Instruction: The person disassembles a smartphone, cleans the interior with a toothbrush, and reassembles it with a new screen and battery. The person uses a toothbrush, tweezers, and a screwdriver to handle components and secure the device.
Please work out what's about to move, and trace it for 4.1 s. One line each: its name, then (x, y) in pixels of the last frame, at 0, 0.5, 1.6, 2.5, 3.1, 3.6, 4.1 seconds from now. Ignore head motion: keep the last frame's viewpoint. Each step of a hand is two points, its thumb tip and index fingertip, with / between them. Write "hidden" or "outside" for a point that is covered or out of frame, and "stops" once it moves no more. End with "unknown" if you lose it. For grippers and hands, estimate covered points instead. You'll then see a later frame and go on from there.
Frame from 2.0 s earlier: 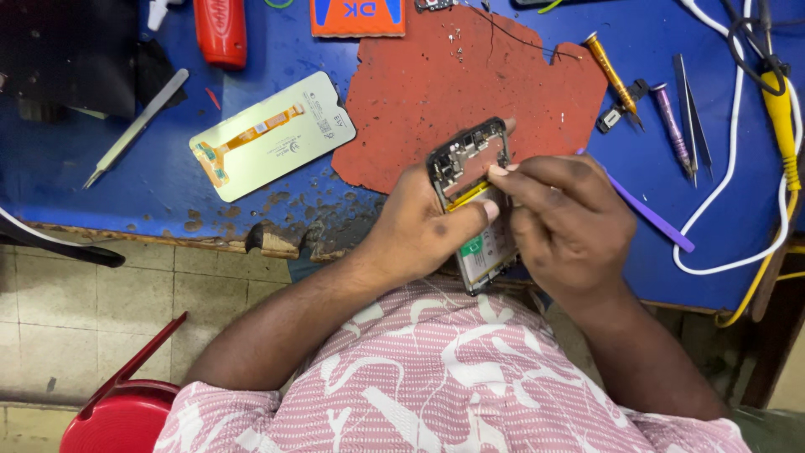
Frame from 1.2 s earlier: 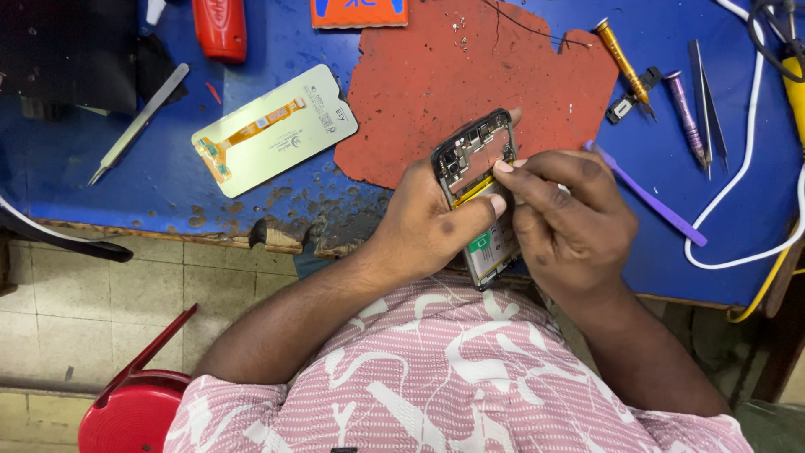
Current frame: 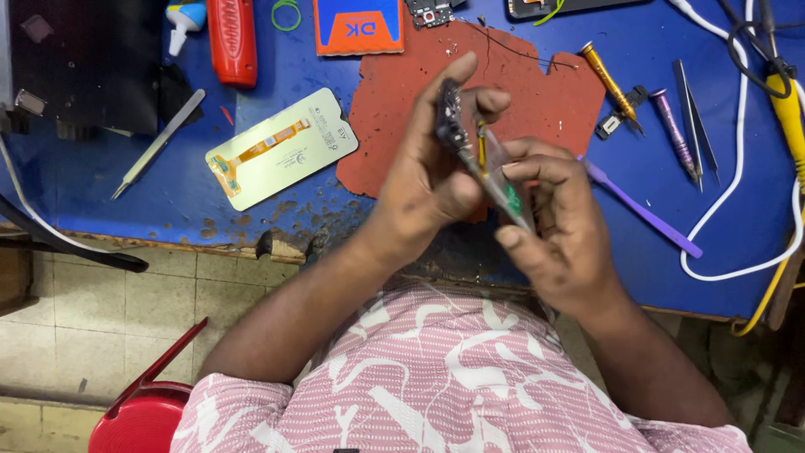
black Vivo smartphone: (484, 161) (513, 103) (535, 90) (531, 93) (527, 97) (522, 103) (520, 102)
left hand: (479, 180)/(460, 72) (528, 80)/(512, 21) (563, 64)/(547, 17) (558, 68)/(543, 20) (557, 74)/(546, 23) stops
right hand: (499, 232)/(515, 173) (578, 152)/(552, 123) (564, 122)/(573, 120) (569, 123)/(578, 121) stops

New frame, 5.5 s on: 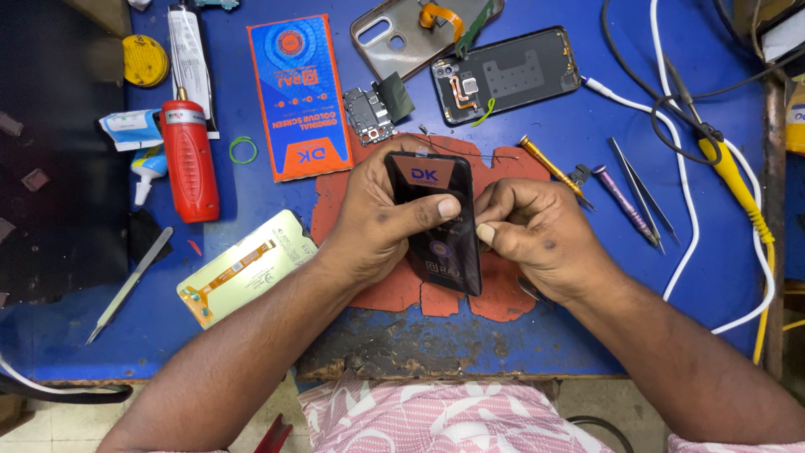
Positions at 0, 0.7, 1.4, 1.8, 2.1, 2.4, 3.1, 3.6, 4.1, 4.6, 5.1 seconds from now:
black Vivo smartphone: (436, 223) (429, 209) (420, 172) (419, 168) (419, 168) (420, 169) (427, 173) (386, 176) (390, 181) (451, 172) (485, 193)
left hand: (451, 204)/(438, 165) (441, 188)/(422, 145) (388, 141)/(395, 119) (388, 139)/(391, 115) (390, 138)/(393, 117) (391, 146)/(393, 116) (401, 153)/(401, 120) (373, 154)/(366, 123) (358, 159)/(348, 123) (402, 168)/(382, 150) (418, 198)/(437, 163)
right hand: (480, 231)/(494, 233) (485, 216)/(482, 213) (461, 221)/(459, 200) (463, 220)/(461, 199) (463, 220)/(460, 200) (464, 222)/(463, 199) (466, 223)/(465, 202) (429, 232)/(428, 203) (439, 230)/(436, 206) (502, 192)/(510, 169) (528, 201)/(542, 180)

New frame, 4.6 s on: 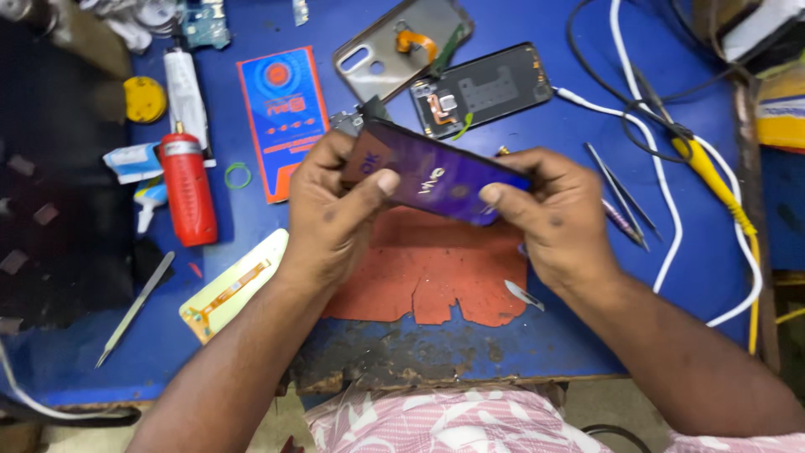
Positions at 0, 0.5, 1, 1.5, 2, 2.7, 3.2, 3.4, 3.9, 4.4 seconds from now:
black Vivo smartphone: (434, 177) (466, 194) (498, 234) (507, 229) (503, 231) (491, 230) (464, 210) stops
left hand: (386, 178)/(367, 162) (405, 204)/(417, 171) (437, 246)/(462, 226) (473, 260)/(473, 240) (476, 260)/(468, 244) (459, 256)/(455, 241) (427, 228)/(433, 206) (425, 226)/(431, 206) (420, 229)/(429, 209) (426, 233)/(432, 213)
right hand: (486, 192)/(491, 170) (509, 198)/(518, 178) (487, 252)/(500, 227) (512, 220)/(526, 204) (517, 211)/(521, 187) (516, 207)/(519, 184) (515, 206)/(518, 186) (516, 206)/(518, 186) (510, 216)/(514, 194) (510, 212)/(523, 198)

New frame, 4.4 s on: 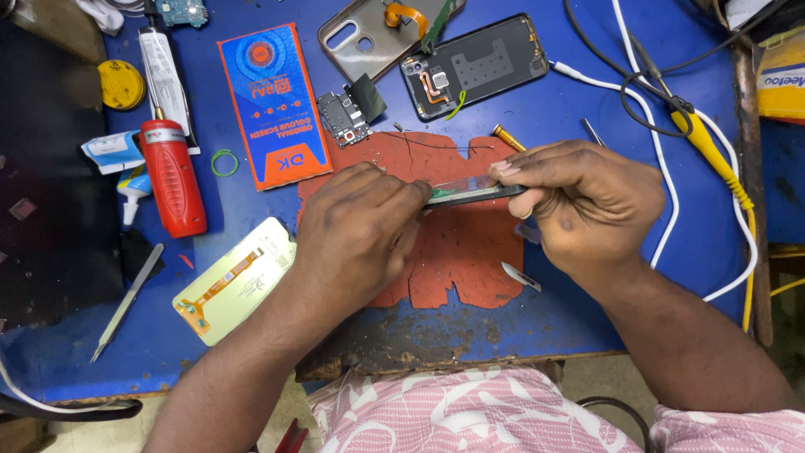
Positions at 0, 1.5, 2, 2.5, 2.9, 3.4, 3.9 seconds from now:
black Vivo smartphone: (455, 196) (442, 183) (429, 161) (419, 163) (422, 163) (378, 154) (379, 154)
left hand: (417, 216)/(423, 195) (413, 202)/(401, 160) (312, 145)/(384, 125) (344, 151)/(446, 131) (354, 150)/(432, 129) (308, 142)/(417, 131) (302, 131)/(416, 125)
right hand: (506, 192)/(520, 177) (476, 191)/(481, 174) (466, 183)/(476, 161) (438, 195)/(436, 163) (430, 199)/(418, 169) (477, 167)/(482, 145) (475, 171)/(483, 153)

